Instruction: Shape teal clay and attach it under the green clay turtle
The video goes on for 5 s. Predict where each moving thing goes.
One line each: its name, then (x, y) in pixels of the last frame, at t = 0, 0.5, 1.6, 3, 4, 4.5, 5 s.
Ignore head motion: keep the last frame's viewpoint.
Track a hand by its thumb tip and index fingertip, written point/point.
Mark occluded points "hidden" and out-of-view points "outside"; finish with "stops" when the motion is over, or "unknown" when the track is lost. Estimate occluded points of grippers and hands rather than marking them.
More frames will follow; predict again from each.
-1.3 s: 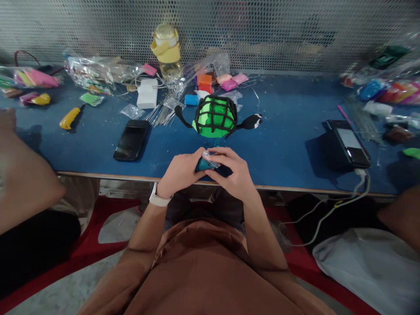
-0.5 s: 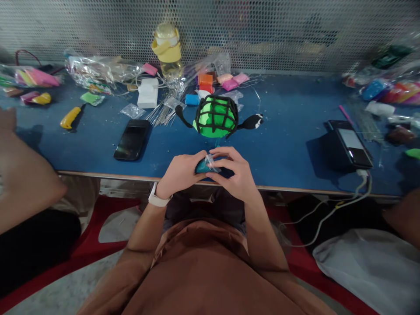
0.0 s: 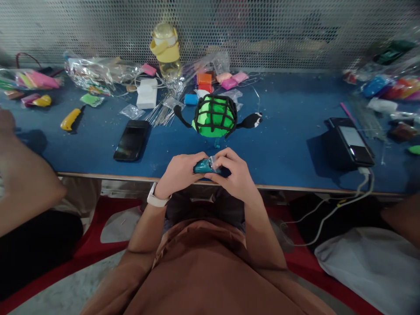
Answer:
left hand: (207, 169)/(203, 166) (204, 170)/(202, 167) (206, 169)/(202, 166) (207, 173)/(202, 172) (210, 171)/(218, 164) (209, 172)/(219, 170) (209, 163)/(218, 166)
right hand: (203, 173)/(214, 172) (207, 174)/(207, 170) (217, 166)/(216, 162) (208, 176)/(205, 170) (208, 173)/(209, 162) (207, 178)/(210, 174) (212, 176)/(211, 172)

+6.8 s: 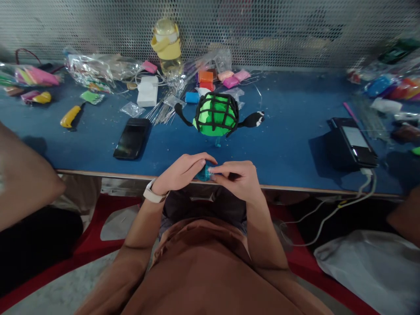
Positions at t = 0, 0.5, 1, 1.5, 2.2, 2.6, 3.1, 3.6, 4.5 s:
small plastic bag of teal clay: (205, 172) (203, 173) (202, 164) (205, 161) stops
left hand: (208, 159)/(217, 166) (210, 162)/(211, 167) (217, 171)/(212, 166) (217, 167)/(211, 164) (213, 158)/(207, 164) (213, 159)/(205, 166) (212, 157)/(211, 162) (211, 155)/(208, 163) (210, 154)/(209, 162)
right hand: (209, 174)/(207, 173) (212, 176)/(206, 173) (208, 169)/(211, 171) (213, 166)/(217, 169) (213, 168)/(213, 160) (212, 169)/(210, 155) (207, 170)/(209, 167) (207, 171)/(209, 159) (206, 172)/(212, 165)

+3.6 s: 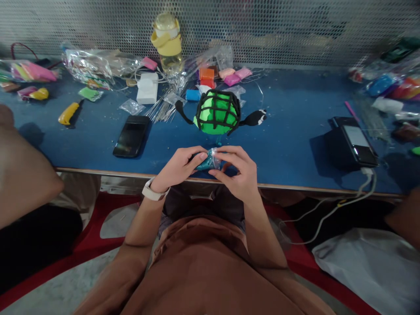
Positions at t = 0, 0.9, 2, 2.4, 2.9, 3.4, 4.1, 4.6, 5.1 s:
right hand: (208, 170)/(210, 157) (207, 170)/(213, 163) (206, 174)/(208, 158) (205, 175)/(207, 159) (206, 172)/(210, 167) (205, 173)/(206, 168) (220, 162)/(223, 169) (215, 166)/(211, 161) (209, 164)/(210, 161)

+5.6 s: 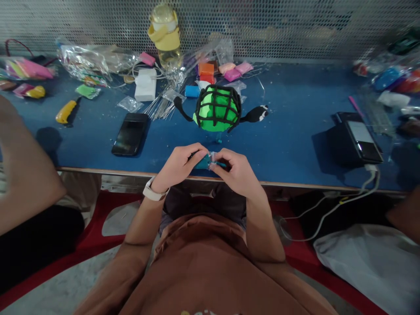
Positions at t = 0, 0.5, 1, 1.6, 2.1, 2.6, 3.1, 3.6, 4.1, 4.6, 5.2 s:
small plastic bag of teal clay: (204, 161) (204, 158) (201, 153) (210, 150) (208, 147) (207, 148) (204, 152) stops
small piece of teal clay: (222, 164) (223, 161) (243, 152) (238, 154) (236, 162) (233, 163) (229, 164) (226, 166) (228, 167) (226, 167) (235, 159)
left hand: (208, 149)/(208, 158) (205, 147)/(207, 155) (200, 140)/(203, 151) (209, 150)/(202, 149) (202, 149)/(200, 146) (202, 151)/(202, 148) (206, 156)/(209, 147) (207, 157)/(214, 148) (207, 157)/(213, 149) (207, 157)/(214, 149) (207, 154)/(211, 148)
right hand: (209, 164)/(212, 166) (208, 163)/(209, 159) (239, 142)/(238, 148) (229, 150)/(230, 153) (228, 158)/(221, 149) (224, 159)/(216, 148) (218, 160)/(211, 152) (215, 161)/(208, 155) (215, 161)/(212, 153) (212, 162)/(210, 155) (228, 159)/(227, 155)

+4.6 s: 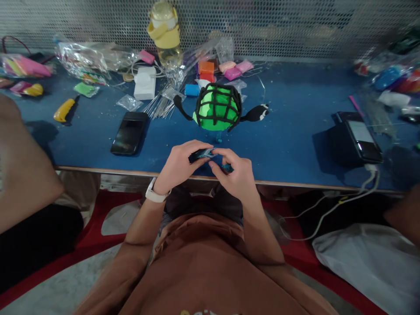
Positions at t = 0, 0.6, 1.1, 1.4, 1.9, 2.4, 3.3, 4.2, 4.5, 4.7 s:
small plastic bag of teal clay: (203, 154) (201, 152) (175, 136) (170, 131) (162, 122) stops
small piece of teal clay: (226, 166) (235, 159) (233, 160) (231, 159) (222, 157) (215, 156) (208, 156) (205, 154) (208, 156) (208, 159)
left hand: (207, 156)/(213, 149) (207, 153)/(210, 147) (179, 137)/(182, 133) (164, 123)/(168, 118) (216, 158)/(219, 151) (216, 156)/(219, 152) (213, 149)/(210, 153) (212, 156)/(209, 152) (211, 147)/(209, 157) (212, 149)/(207, 161)
right hand: (212, 162)/(209, 155) (228, 158)/(227, 154) (227, 162)/(224, 159) (228, 166)/(224, 161) (219, 160)/(222, 132) (215, 163)/(217, 135) (214, 157)/(224, 174) (212, 158)/(223, 174) (210, 159)/(222, 175) (208, 161)/(224, 177)

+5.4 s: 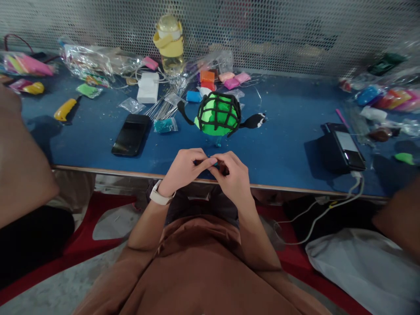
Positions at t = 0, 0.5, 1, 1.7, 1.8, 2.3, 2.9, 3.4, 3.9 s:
left hand: (221, 159)/(206, 172) (214, 162)/(212, 162) (219, 156)/(207, 168) (215, 161)/(215, 159) (216, 160)/(212, 161) (220, 159)/(214, 161) (220, 158)/(207, 169) (215, 163)/(218, 159) (215, 159)/(209, 165)
right hand: (209, 164)/(211, 160) (211, 166)/(209, 158) (212, 162)/(211, 162) (217, 160)/(215, 170) (214, 161)/(214, 162) (214, 161)/(214, 168) (209, 164)/(211, 163) (216, 159)/(216, 170) (213, 163)/(211, 161)

